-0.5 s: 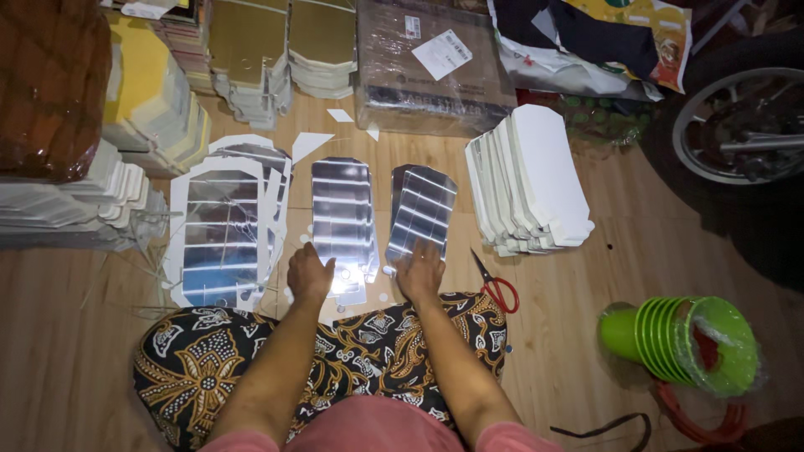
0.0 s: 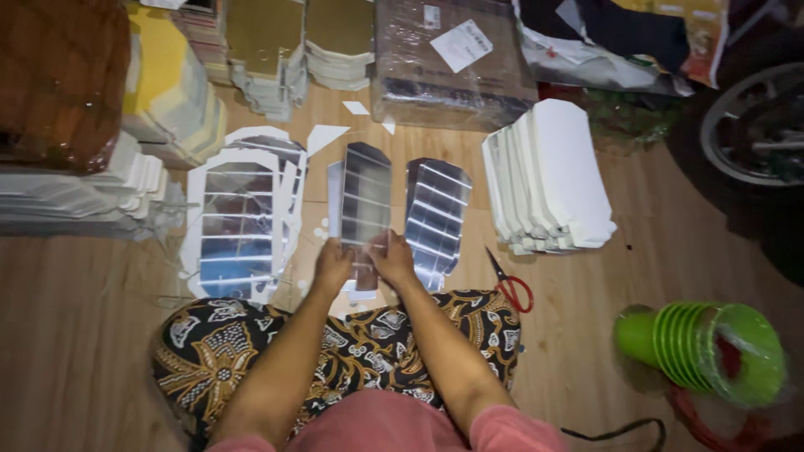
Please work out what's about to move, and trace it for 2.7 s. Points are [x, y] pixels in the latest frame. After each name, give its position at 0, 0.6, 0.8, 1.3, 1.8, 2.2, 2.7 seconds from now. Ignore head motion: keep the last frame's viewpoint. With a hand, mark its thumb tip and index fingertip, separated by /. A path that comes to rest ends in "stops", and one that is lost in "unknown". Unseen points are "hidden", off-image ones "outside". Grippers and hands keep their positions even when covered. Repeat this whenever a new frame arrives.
silver foil cardboard sheet: [366, 211] [359, 215] [386, 209] [435, 224] [439, 217] stops
silver foil cardboard sheet: hidden hidden [349, 220] [362, 222] [361, 222] [345, 229] [391, 221]
left hand: [352, 250]/[346, 242] [348, 248]/[350, 249] [349, 247]/[351, 248] [342, 254]/[344, 254] [361, 246]/[348, 235] [357, 239]/[351, 226] [359, 239]/[344, 211]
right hand: [368, 246]/[387, 233] [380, 237]/[393, 239] [409, 230]/[412, 225] [449, 231]/[471, 226] [386, 238]/[382, 229] [361, 253]/[357, 243] [427, 238]/[424, 231]

